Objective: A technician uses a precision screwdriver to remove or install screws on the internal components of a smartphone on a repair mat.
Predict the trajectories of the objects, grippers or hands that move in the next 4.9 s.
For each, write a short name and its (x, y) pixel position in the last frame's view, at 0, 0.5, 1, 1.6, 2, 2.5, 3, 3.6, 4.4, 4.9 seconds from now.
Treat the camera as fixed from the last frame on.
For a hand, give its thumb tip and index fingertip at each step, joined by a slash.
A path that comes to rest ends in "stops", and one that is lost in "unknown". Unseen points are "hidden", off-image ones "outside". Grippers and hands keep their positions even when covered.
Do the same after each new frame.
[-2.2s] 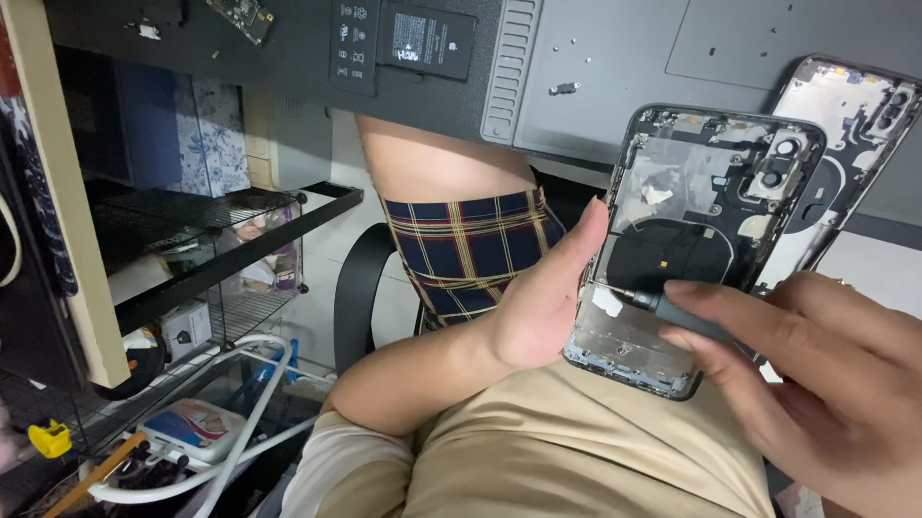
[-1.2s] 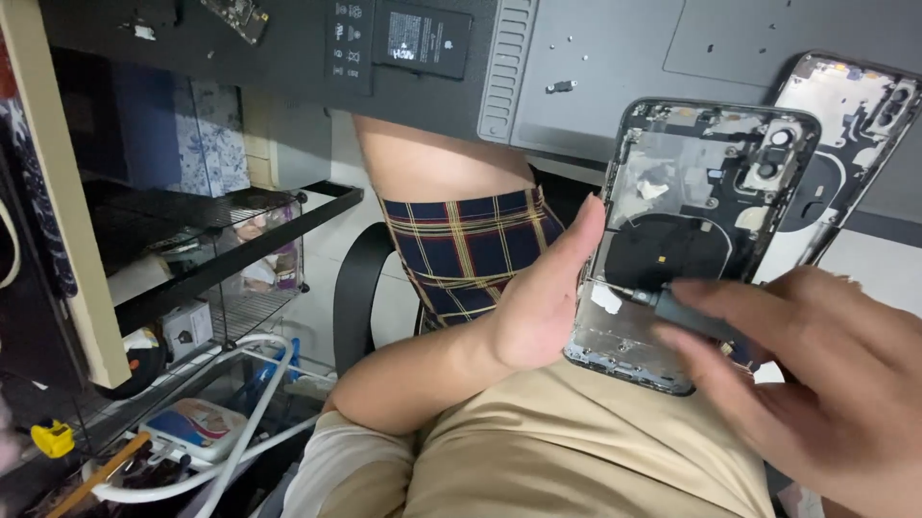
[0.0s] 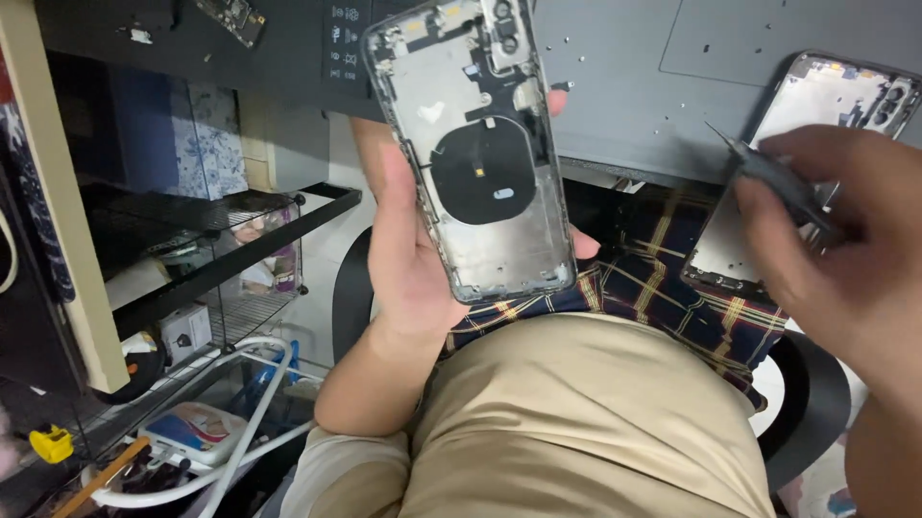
open phone back housing with white sticker scraps: (474, 155) (489, 157) (492, 159) (560, 192) (680, 255) (699, 256) (697, 255) (690, 258) (694, 266) (693, 265)
gray precision screwdriver: (775, 180) (731, 156) (721, 149) (794, 174) (732, 353) (674, 324) (671, 322) (675, 310) (685, 320) (672, 316)
left hand: (391, 149)/(476, 67) (413, 148)/(527, 88) (420, 150)/(538, 94) (472, 153)/(614, 123) (569, 195)/(663, 235) (576, 235)/(623, 213) (572, 218)/(626, 206) (587, 236)/(613, 212) (593, 237)/(615, 218) (601, 272)/(616, 219)
right hand: (747, 189)/(766, 156) (748, 161)/(712, 110) (754, 165)/(708, 100) (786, 222)/(785, 177) (757, 388)/(781, 350) (685, 379)/(710, 308) (676, 373)/(713, 297) (667, 348)/(685, 288) (681, 362)/(675, 293) (687, 360)/(663, 295)

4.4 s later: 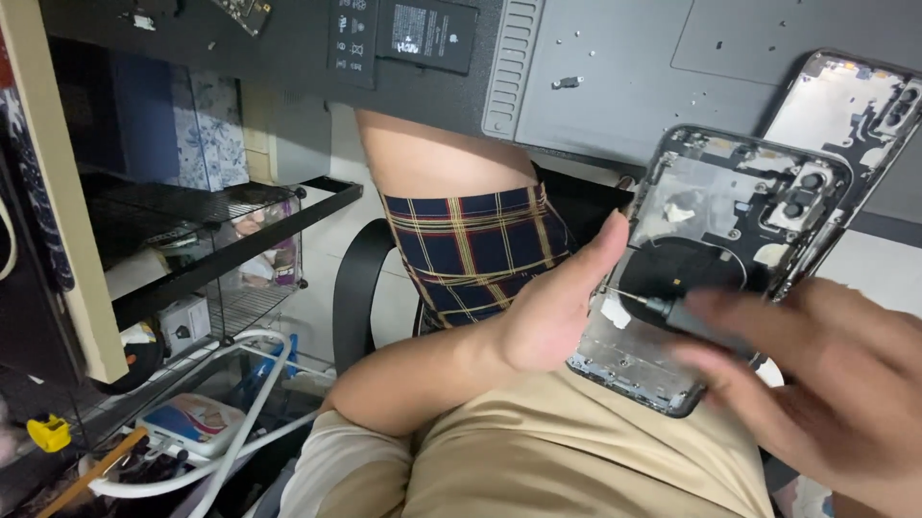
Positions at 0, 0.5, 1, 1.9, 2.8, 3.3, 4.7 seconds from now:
open phone back housing with white sticker scraps: (705, 266) (703, 266) (699, 255) (700, 256) (701, 248) stops
left hand: (604, 235)/(624, 217) (610, 271)/(625, 217) (601, 240)/(652, 215) (603, 211)/(684, 224) (604, 232)/(646, 211) (594, 207)/(661, 209) (602, 202)/(685, 205)
right hand: (692, 362)/(688, 293) (699, 361)/(676, 295) (689, 354)/(680, 287) (684, 352)/(689, 281) (685, 346)/(685, 282) (675, 339)/(685, 278) (692, 335)/(695, 277)

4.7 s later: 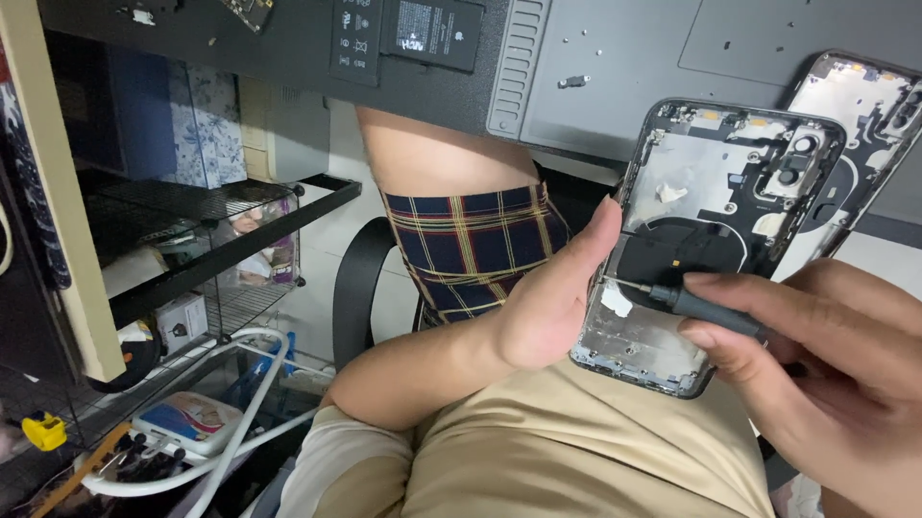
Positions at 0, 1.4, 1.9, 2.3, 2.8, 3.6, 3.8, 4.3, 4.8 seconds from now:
open phone back housing with white sticker scraps: (703, 245) (562, 167) (557, 163) (563, 163) (681, 243) (710, 256) (710, 256) (709, 254) (701, 247)
gray precision screwdriver: (699, 307) (810, 148) (751, 126) (799, 124) (709, 295) (701, 298) (701, 293) (704, 293) (706, 282)
left hand: (605, 202)/(688, 206) (471, 156)/(622, 183) (470, 158)/(625, 190) (476, 155)/(628, 182) (580, 184)/(691, 218) (596, 199)/(678, 213) (596, 200)/(679, 213) (604, 196)/(698, 220) (608, 201)/(673, 218)
right hand: (696, 336)/(700, 279) (785, 154)/(791, 124) (792, 157)/(745, 97) (812, 148)/(783, 85) (698, 337)/(710, 305) (687, 354)/(727, 277) (684, 344)/(725, 276) (687, 335)/(725, 275) (689, 307)/(723, 256)

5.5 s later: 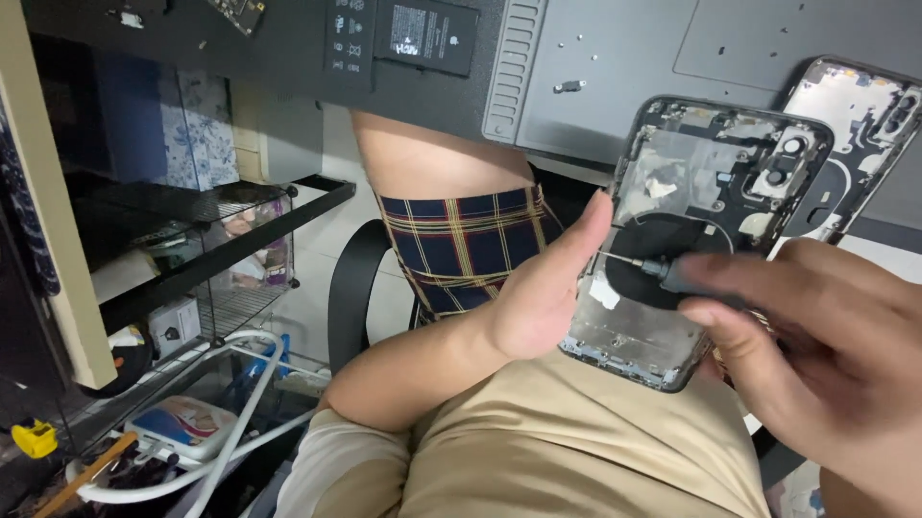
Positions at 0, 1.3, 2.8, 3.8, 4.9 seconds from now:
left hand: (592, 211)/(623, 199) (576, 191)/(666, 203) (579, 189)/(675, 202) (580, 192)/(655, 198) (583, 191)/(677, 210)

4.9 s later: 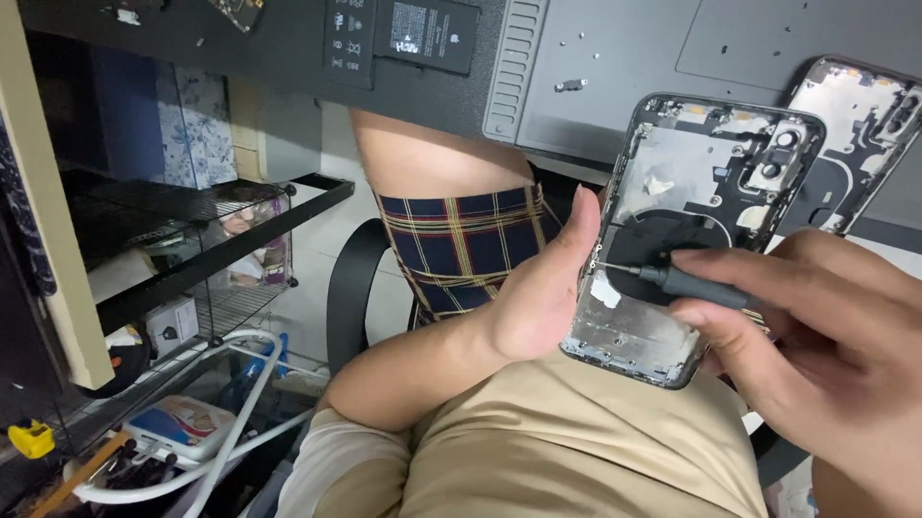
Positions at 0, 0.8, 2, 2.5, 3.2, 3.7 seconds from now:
open phone back housing with white sticker scraps: (687, 239) (689, 234) (689, 237) (679, 231) (680, 231) (642, 208)
gray precision screwdriver: (691, 285) (704, 294) (734, 306) (785, 324) (728, 312) (826, 303)
left hand: (580, 190)/(675, 209) (618, 241)/(668, 207) (609, 262)/(638, 167) (609, 251)/(630, 171) (618, 258)/(637, 167) (596, 243)/(609, 156)
right hand: (683, 314)/(692, 254) (694, 319)/(706, 262) (719, 335)/(735, 280) (772, 350)/(770, 301) (710, 345)/(731, 285) (817, 328)/(776, 319)

